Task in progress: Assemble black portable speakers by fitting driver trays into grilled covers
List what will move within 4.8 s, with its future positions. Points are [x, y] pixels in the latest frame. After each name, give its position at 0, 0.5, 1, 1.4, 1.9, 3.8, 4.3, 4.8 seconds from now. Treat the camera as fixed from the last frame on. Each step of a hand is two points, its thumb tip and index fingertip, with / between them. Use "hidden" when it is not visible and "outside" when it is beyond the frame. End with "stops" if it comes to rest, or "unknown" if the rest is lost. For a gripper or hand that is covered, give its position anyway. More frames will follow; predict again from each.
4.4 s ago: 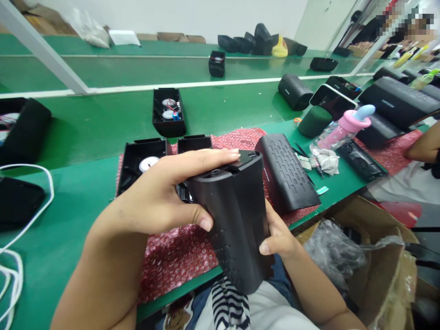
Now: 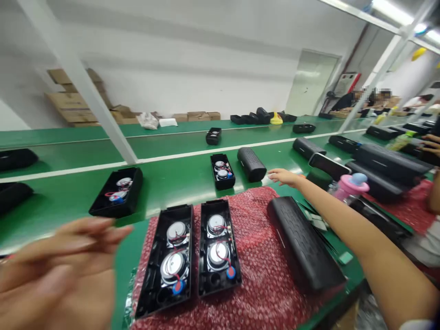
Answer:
black speaker with grilled cover: [304, 243] [306, 245] [283, 271] [258, 266] [241, 262] [217, 239] [216, 250] [214, 245]
right hand: [268, 176]/[268, 175] [304, 232]/[302, 233] [307, 251]/[286, 195] [270, 245]/[261, 198] [248, 282]/[247, 188] [217, 265]/[232, 182] [214, 269]/[230, 182] [213, 276]/[233, 181]

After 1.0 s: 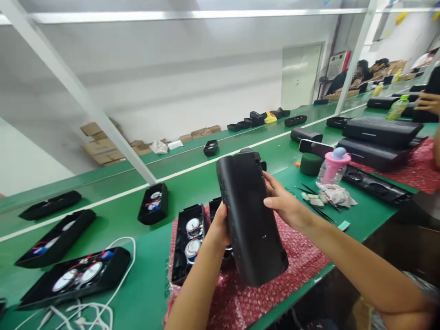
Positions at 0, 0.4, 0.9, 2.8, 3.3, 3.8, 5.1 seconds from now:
black speaker with grilled cover: [251, 218] [240, 217] [231, 216] [219, 211] [217, 212] stops
left hand: [228, 204]/[242, 196] [216, 203]/[232, 196] [204, 202]/[226, 200] [194, 195]/[215, 196] unknown
right hand: [264, 203]/[258, 174] [239, 203]/[238, 179] [225, 223]/[227, 174] [211, 223]/[220, 175] [209, 225]/[218, 175] [207, 227]/[220, 173] [206, 229]/[217, 173]

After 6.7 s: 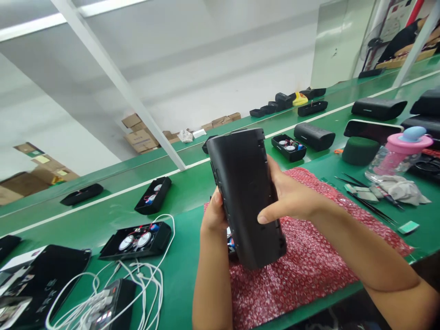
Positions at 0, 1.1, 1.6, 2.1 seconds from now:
left hand: [219, 193]/[241, 182] [225, 185]/[240, 178] [215, 186]/[230, 176] [213, 187]/[228, 175]
right hand: [258, 219]/[251, 153] [259, 196]/[247, 157] [251, 209]/[251, 154] [249, 210]/[255, 157]

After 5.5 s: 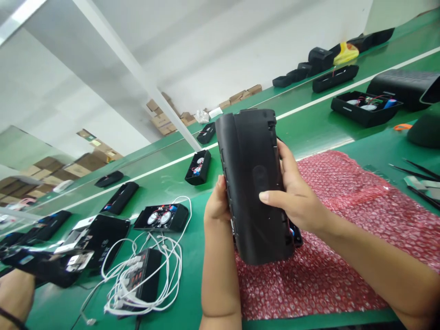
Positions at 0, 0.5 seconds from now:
left hand: [222, 171]/[246, 169] [232, 172]/[241, 161]
right hand: [259, 194]/[271, 136] [267, 175]/[270, 140]

